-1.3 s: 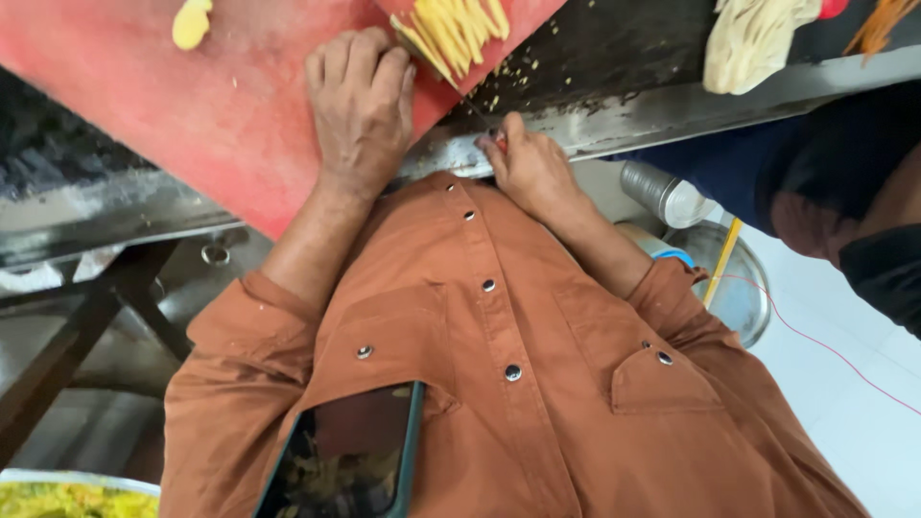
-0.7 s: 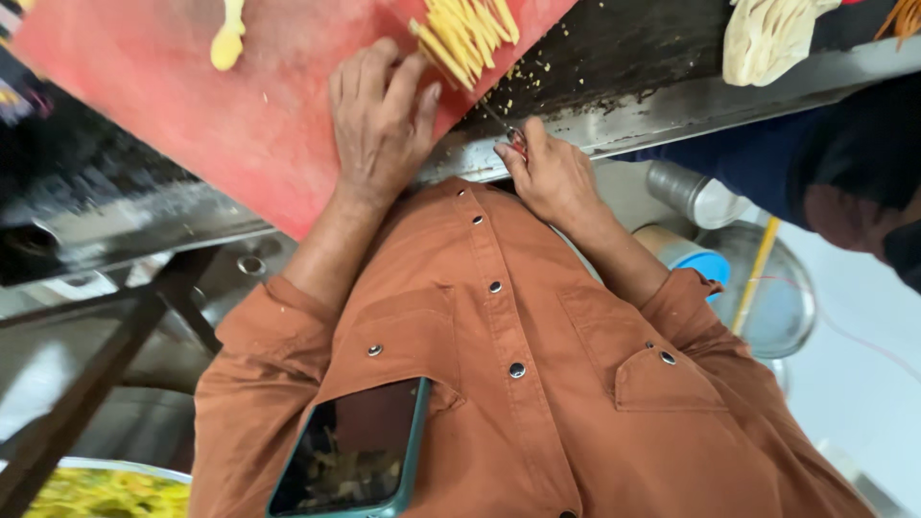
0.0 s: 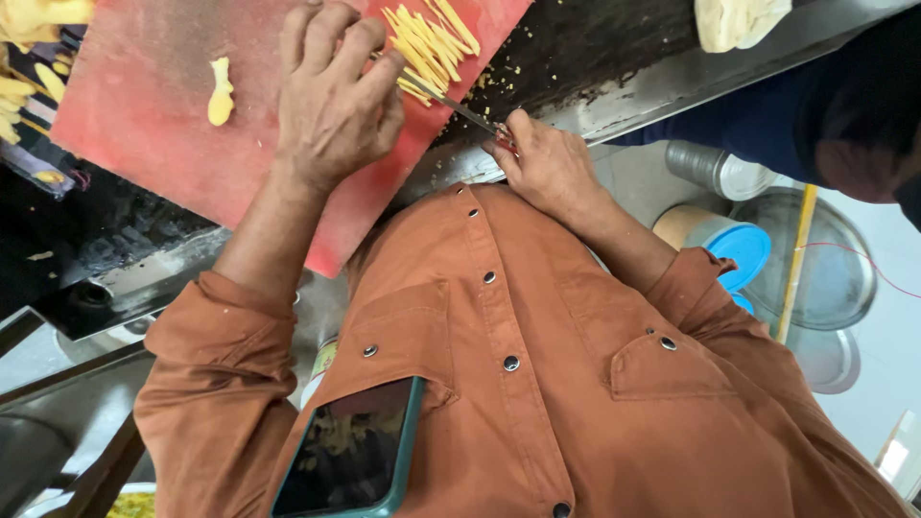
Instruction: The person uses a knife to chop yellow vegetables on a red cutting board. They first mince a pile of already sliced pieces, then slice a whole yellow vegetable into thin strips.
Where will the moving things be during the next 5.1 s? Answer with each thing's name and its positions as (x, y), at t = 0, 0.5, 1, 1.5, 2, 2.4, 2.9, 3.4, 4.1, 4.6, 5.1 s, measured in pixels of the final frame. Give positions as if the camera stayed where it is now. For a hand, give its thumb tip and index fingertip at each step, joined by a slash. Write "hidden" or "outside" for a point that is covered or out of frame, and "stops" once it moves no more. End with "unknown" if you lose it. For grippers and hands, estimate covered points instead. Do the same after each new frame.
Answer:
red-handled knife: (460, 109) (462, 105) (452, 100) (480, 98) (492, 71) (497, 61) (491, 69) (479, 75) (460, 80) (457, 78) (453, 90)
bunch of yellow vegetable strips: (430, 48) (430, 48) (430, 48) (430, 48) (347, 65) (325, 91) (366, 68) (353, 69) (340, 56) (341, 63) (336, 52)
left hand: (381, 94)/(388, 69) (398, 99)/(393, 86) (409, 135)/(407, 103) (354, 122)/(259, 90) (385, 43)/(303, 29) (359, 106)/(316, 35) (394, 95)/(350, 20) (379, 90)/(340, 46) (372, 73)/(335, 32) (382, 85)/(334, 33) (363, 73)/(334, 40)
right hand: (489, 147)/(515, 135) (488, 142)/(516, 132) (499, 140)/(519, 130) (504, 142)/(525, 133) (526, 137)/(546, 132) (523, 143)/(545, 137) (518, 142)/(538, 128) (503, 140)/(523, 132) (494, 150)/(512, 141) stops

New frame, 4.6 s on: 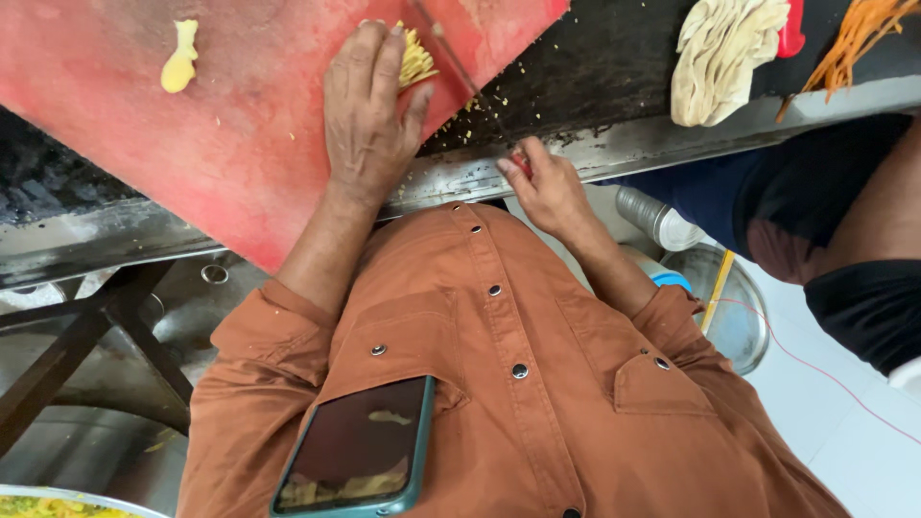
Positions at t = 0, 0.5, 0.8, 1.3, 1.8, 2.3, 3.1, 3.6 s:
red-handled knife: (478, 95) (472, 106) (473, 98) (486, 90) (478, 97) (475, 108) (479, 107) (465, 113)
bunch of yellow vegetable strips: (412, 58) (405, 47) (409, 49) (408, 50) (419, 44) (423, 45) (429, 49) (431, 50)
left hand: (424, 87)/(397, 30) (406, 73)/(390, 37) (407, 68)/(393, 29) (413, 78)/(400, 61) (423, 75)/(413, 51) (423, 71)/(419, 65) (430, 77)/(423, 75) (431, 80)/(425, 73)
right hand: (505, 161)/(522, 156) (502, 165)/(517, 154) (504, 163)/(522, 154) (511, 158)/(528, 150) (511, 166)/(524, 149) (519, 174)/(534, 159) (512, 179)/(535, 172) (496, 171)/(517, 167)

